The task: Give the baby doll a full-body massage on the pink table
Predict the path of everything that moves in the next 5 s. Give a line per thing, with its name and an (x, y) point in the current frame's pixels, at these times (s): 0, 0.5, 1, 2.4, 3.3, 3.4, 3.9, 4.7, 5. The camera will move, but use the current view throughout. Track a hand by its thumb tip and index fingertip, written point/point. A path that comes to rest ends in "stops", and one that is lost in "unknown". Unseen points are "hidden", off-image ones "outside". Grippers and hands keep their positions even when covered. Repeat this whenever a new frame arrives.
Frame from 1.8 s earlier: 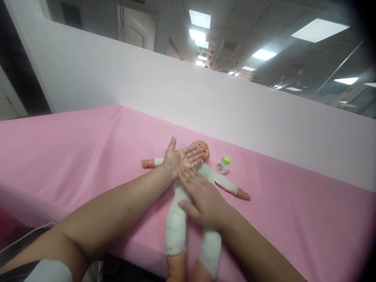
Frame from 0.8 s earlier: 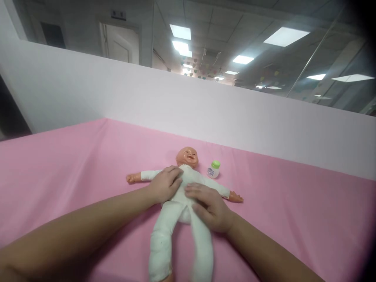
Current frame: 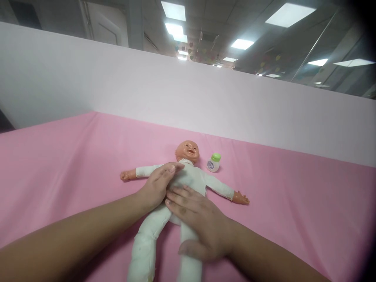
left hand: (174, 165)/(184, 166) (179, 173)/(182, 166) (193, 210)/(207, 189) (193, 211)/(203, 201) (180, 173)/(182, 162) (180, 172)/(182, 162) (180, 173)/(182, 163) (186, 185)/(189, 174) (195, 226)/(210, 208)
right hand: (177, 258)/(165, 206) (192, 190)/(188, 170) (200, 182)/(190, 169) (200, 178)/(192, 166) (198, 181)/(195, 167) (198, 183)/(193, 169) (182, 236)/(169, 207) (199, 177)/(196, 167) (201, 180)/(194, 169)

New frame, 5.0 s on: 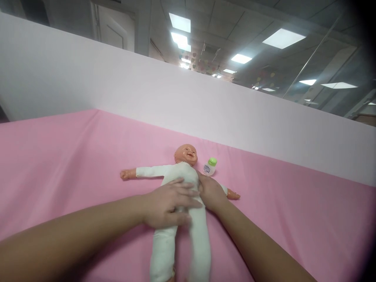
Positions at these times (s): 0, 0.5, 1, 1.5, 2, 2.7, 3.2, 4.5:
left hand: (192, 223)/(205, 207) (180, 176)/(182, 164) (179, 177)/(184, 169) (185, 192)/(193, 177) (157, 173)/(155, 162) (146, 163)/(138, 159) (142, 157)/(141, 155) (140, 154)/(140, 155)
right hand: (198, 183)/(192, 171) (192, 195)/(185, 181) (195, 181)/(191, 169) (195, 180)/(190, 168) (202, 184)/(205, 178) (225, 192)/(226, 186) (232, 181)/(232, 175) (229, 177)/(229, 178)

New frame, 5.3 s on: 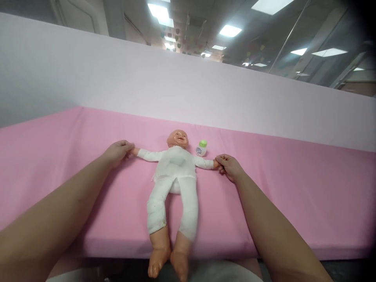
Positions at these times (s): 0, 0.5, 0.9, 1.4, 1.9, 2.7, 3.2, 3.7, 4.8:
left hand: (136, 145)/(131, 148) (134, 148)/(134, 146) (135, 147)/(130, 148) (134, 149)/(134, 147) (137, 147)/(132, 147) (130, 153)/(131, 149) (127, 159)/(125, 155) (126, 156)/(128, 152) (134, 151)/(132, 148)
right hand: (215, 157)/(217, 159) (216, 159)/(215, 156) (213, 159)/(215, 160) (217, 158)/(215, 157) (216, 161)/(219, 162) (222, 170)/(220, 167) (221, 163)/(221, 167) (223, 168)/(220, 162) (220, 164)/(221, 162)

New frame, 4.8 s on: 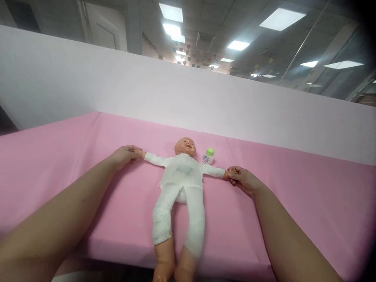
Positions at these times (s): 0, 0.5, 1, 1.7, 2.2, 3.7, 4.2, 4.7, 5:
left hand: (143, 155)/(142, 152) (142, 151)/(140, 147) (153, 155)/(151, 154) (171, 172)/(178, 164) (153, 156)/(150, 153) (157, 151)/(155, 151) (176, 171)/(184, 164) (156, 152)/(153, 153) (160, 152)/(157, 150)
right hand: (228, 175)/(229, 172) (227, 165)/(226, 164) (219, 165)/(220, 163) (201, 179)/(194, 169) (219, 168)/(222, 165) (220, 166)/(228, 161) (200, 172)/(197, 162) (225, 161)/(225, 161) (221, 162)/(225, 159)

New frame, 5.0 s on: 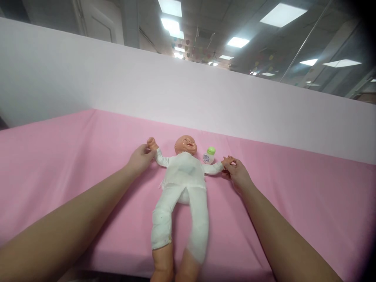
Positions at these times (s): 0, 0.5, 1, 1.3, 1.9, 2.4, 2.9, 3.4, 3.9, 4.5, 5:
left hand: (158, 152)/(155, 149) (173, 175)/(179, 168) (156, 153)/(153, 152) (159, 154)/(156, 151) (175, 169)/(182, 162) (154, 151)/(151, 151) (172, 162)/(174, 150) (166, 157)/(165, 149) (164, 156)/(161, 150) (171, 164)/(175, 153) (146, 145)/(143, 144)
right hand: (222, 161)/(226, 158) (204, 181)/(197, 172) (223, 160)/(224, 159) (220, 164)/(222, 162) (202, 173)/(197, 161) (221, 164)/(225, 160) (207, 167)/(204, 157) (215, 163)/(219, 151) (220, 160)/(227, 156) (202, 169)/(200, 161) (224, 159)/(224, 160)

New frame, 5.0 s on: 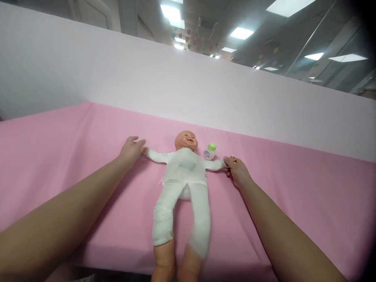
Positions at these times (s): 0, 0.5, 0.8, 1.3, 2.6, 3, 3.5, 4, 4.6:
left hand: (145, 140)/(142, 139) (169, 192)/(190, 181) (173, 208)/(194, 184) (179, 207)/(197, 187) (171, 159)/(166, 156) (185, 206)/(195, 182) (188, 208)/(201, 192) (185, 190)/(195, 174) (185, 186)/(191, 167)
right hand: (225, 154)/(225, 156) (222, 160)/(228, 156) (221, 160)/(227, 155) (216, 158)/(222, 150) (222, 160)/(227, 157) (215, 159)/(222, 148) (221, 158)/(229, 152) (211, 160)/(212, 151) (217, 156)/(223, 148)

